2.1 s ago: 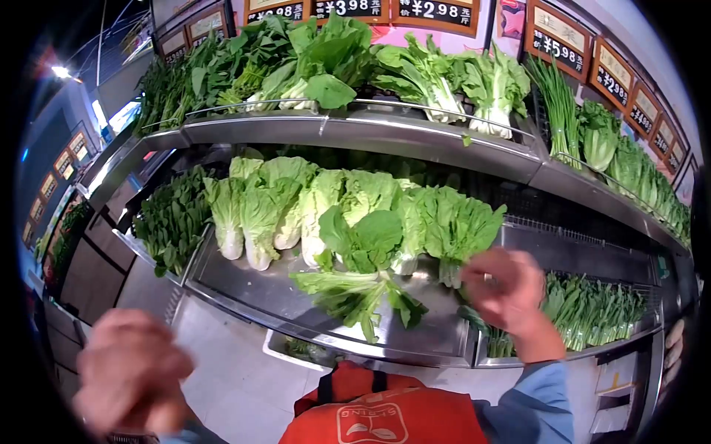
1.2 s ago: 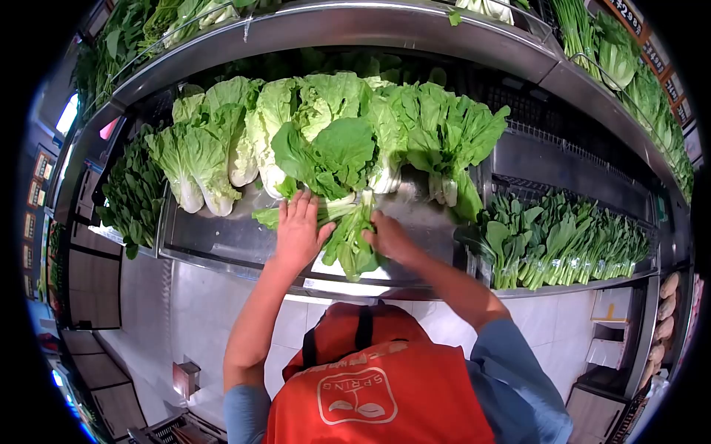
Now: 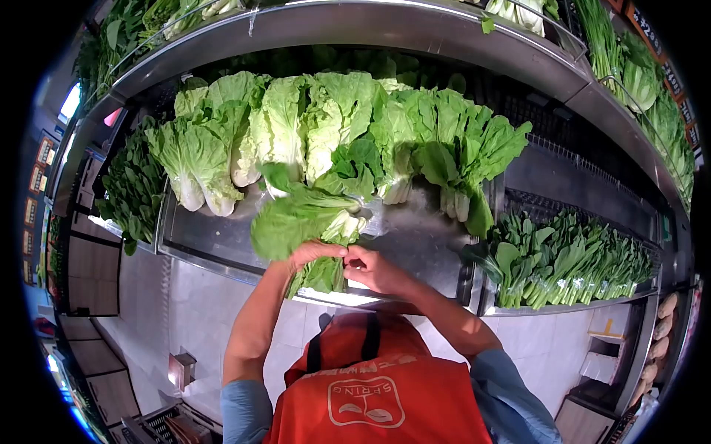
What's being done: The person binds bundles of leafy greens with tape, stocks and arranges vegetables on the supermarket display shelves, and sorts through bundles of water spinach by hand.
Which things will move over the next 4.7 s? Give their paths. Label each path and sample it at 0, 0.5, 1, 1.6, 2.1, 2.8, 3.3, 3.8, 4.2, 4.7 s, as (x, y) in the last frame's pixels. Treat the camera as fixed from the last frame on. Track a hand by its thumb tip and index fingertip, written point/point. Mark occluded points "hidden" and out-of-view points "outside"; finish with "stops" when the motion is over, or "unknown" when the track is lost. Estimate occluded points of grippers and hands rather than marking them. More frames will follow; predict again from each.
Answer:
pale green bok choy bunch: (322, 246) (279, 253) (243, 272) (288, 280) (300, 287) (302, 293) (268, 308) (269, 306) (277, 300) (274, 298)
darker leafy greens bunch: (353, 169) (353, 169) (353, 169) (353, 169) (353, 169) (353, 169) (353, 169) (339, 171) (348, 187) (337, 248)
left hand: (346, 251)/(341, 227) (269, 254)/(294, 232) (253, 276)/(254, 243) (299, 287)/(301, 247) (313, 275)/(297, 252) (325, 314)/(299, 256) (270, 300)/(275, 272) (269, 297)/(280, 278) (274, 288)/(291, 278) (266, 284)/(284, 278)
right hand: (346, 273)/(344, 256) (362, 241)/(358, 225) (344, 243)/(336, 219) (293, 245)/(299, 236) (288, 261)/(303, 230) (293, 273)/(305, 246) (334, 207)/(366, 167) (337, 179)/(366, 146) (355, 215)/(375, 197) (380, 276)/(363, 258)

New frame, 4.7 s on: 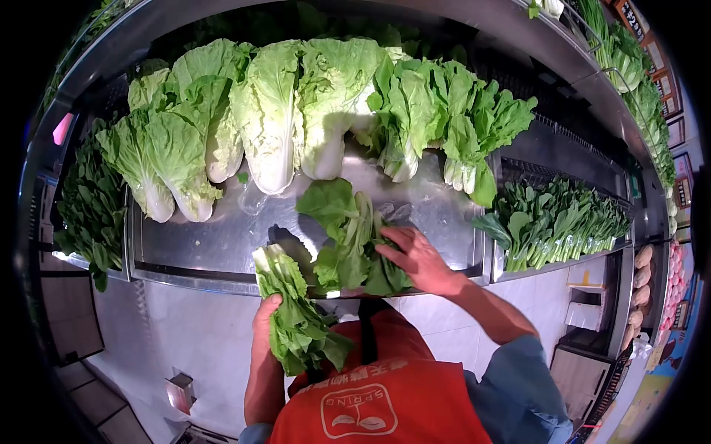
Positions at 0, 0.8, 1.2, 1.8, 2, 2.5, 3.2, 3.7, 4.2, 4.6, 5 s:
pale green bok choy bunch: (293, 311) (283, 325) (275, 333) (274, 323) (292, 312) (276, 325) (270, 351) (275, 352) (381, 322) (385, 315) (377, 315)
darker leafy greens bunch: (355, 239) (365, 255) (365, 255) (365, 255) (361, 248) (340, 248) (462, 350) (574, 327) hidden hidden hidden
clear plastic tape strip: hidden (362, 194) (281, 202) (254, 228) stops
left hand: (276, 295)/(293, 283) (274, 322)/(278, 294) (271, 343)/(268, 301) (267, 330)/(270, 291) (290, 323)/(288, 279) (275, 332)/(273, 293) (303, 372)/(268, 318) (309, 380)/(247, 289) (404, 327)/(372, 270) (415, 316)/(364, 258) (397, 319)/(354, 276)
right hand: (403, 261)/(384, 245) (364, 203)/(370, 200) (290, 200)/(289, 193) (384, 221)/(400, 214) (377, 223)/(393, 215) (349, 210)/(368, 203) (401, 235)/(416, 210) (489, 176)/(508, 145) (400, 255)/(393, 226) (372, 300)/(369, 209) (359, 304)/(357, 249)

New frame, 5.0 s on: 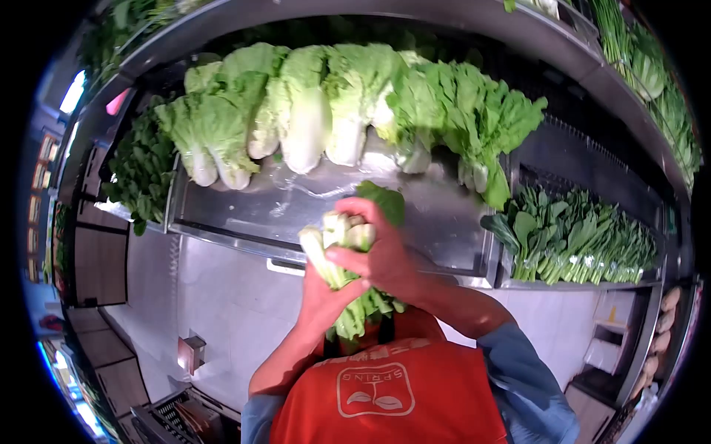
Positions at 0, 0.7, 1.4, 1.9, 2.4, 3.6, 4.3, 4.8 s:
pale green bok choy bunch: (349, 272) (301, 327) (307, 325) (336, 312) (336, 316) (281, 332) (277, 336) (272, 341)
broad green leaf: (383, 202) (383, 202) (383, 202) (383, 202) (383, 202) (369, 206) (333, 273) (281, 279)
left hand: (369, 281)/(341, 239) (308, 347)/(311, 307) (311, 326)/(313, 309) (351, 315)/(349, 292) (344, 317)/(331, 287) (273, 330)/(284, 314) (269, 335)/(276, 319) (265, 343)/(270, 320)
right hand: (330, 253)/(339, 209) (290, 312)/(299, 284) (302, 315)/(320, 297) (328, 297)/(340, 279) (333, 296)/(337, 284) (365, 227)/(370, 212) (338, 276)/(339, 269) (310, 273)/(306, 270)

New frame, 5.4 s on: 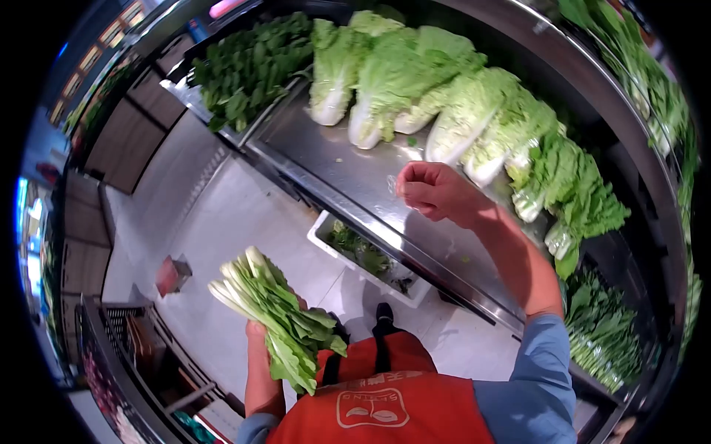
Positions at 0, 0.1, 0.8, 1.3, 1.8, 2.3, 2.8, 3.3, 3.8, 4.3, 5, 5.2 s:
pale green bok choy bunch: (276, 314) (257, 311) (118, 268) (98, 227) (83, 206) (70, 209) (70, 201) (75, 179) (75, 192) (76, 198) (70, 179) (69, 187)
clear plastic tape strip: (394, 186) (362, 189) (134, 205) (117, 188) (98, 183) (89, 191) (87, 189) (84, 188) hidden hidden (82, 181) (85, 192)
left hand: (258, 315)/(279, 287) (232, 316)/(254, 276) (108, 262)/(123, 239) (91, 225)/(102, 208) (77, 210)/(87, 197) (69, 203)/(70, 205) (72, 194)/(67, 199) (78, 174)/(73, 176) (75, 187)/(72, 195) (80, 190)/(75, 191) (69, 175)/(68, 182) (67, 183)/(69, 189)
right hand: (400, 192)/(400, 194) (363, 192)/(361, 196) (104, 208)/(108, 214) (94, 182)/(97, 187) (80, 173)/(81, 176) (78, 177)/(80, 179) (72, 167)/(72, 168) (70, 178)/(71, 179) (81, 174)/(82, 176) (78, 177)/(79, 176) (71, 178)/(74, 178) (74, 181)/(76, 182)

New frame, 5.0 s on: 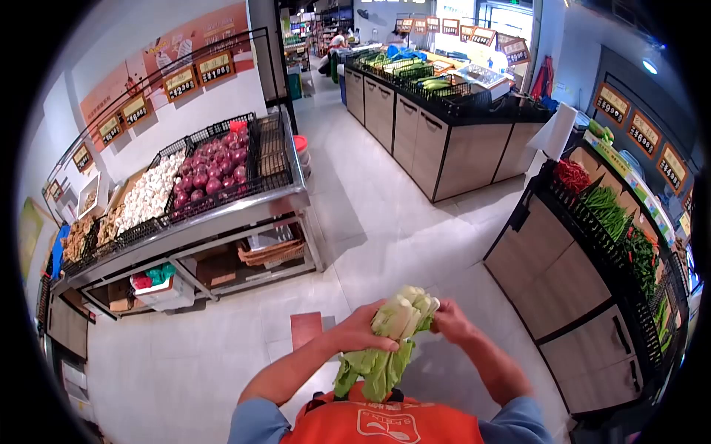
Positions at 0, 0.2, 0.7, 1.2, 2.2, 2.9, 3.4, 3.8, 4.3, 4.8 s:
pale green bok choy bunch: (387, 339) (359, 334) (314, 327) (248, 301) (336, 203) (290, 153) (275, 148) (248, 150) (231, 161) (233, 163)
clear plastic tape strip: (433, 306) (386, 326) (327, 318) (255, 280) (341, 191) (294, 141) (267, 129) (243, 134) (226, 156) (221, 154)
left hand: (396, 345)/(403, 307) (370, 335)/(377, 308) (322, 325)/(316, 301) (240, 291)/(265, 283) (331, 193)/(341, 196) (288, 147)/(286, 151) (268, 143)/(271, 147) (238, 144)/(241, 151) (226, 159)/(222, 158) (219, 158)/(222, 160)
right hand: (423, 305)/(421, 316) (401, 325)/(398, 332) (337, 321)/(338, 320) (281, 282)/(277, 284) (351, 186)/(352, 188) (301, 136)/(302, 141) (268, 126)/(270, 129) (243, 132)/(244, 134) (226, 152)/(227, 154) (227, 153)/(230, 155)

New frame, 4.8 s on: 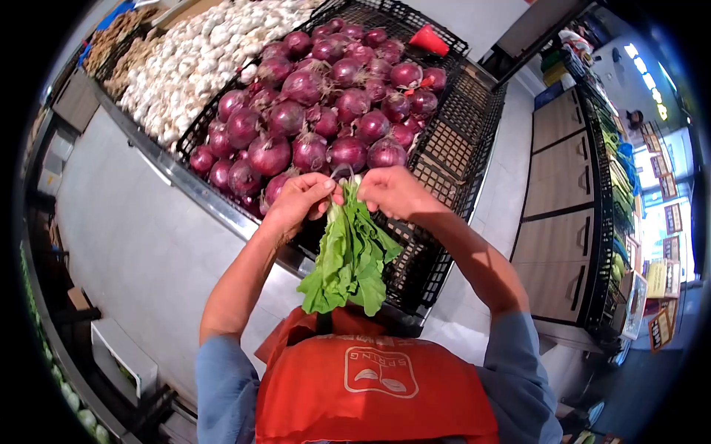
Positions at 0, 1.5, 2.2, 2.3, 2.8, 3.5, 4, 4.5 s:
pale green bok choy bunch: (349, 250) (371, 246) (362, 248) (363, 250) (361, 239) (365, 233) (377, 230) (369, 230)
clear plastic tape strip: (344, 173) hidden hidden hidden (348, 192) (349, 185) (362, 182) (368, 185)
left hand: (332, 182)/(336, 192) (348, 199)/(342, 193) (345, 202)/(347, 199) (346, 202)/(347, 198) (341, 210)/(326, 209) (342, 205)/(331, 207) (356, 182)/(346, 195) (353, 180)/(347, 194)
right hand: (359, 194)/(363, 200) (385, 180)/(382, 180) (362, 199)/(362, 192) (363, 197)/(367, 187) (381, 207)/(378, 197) (368, 183)/(373, 184) (388, 196)/(392, 198) (395, 176)/(395, 177)

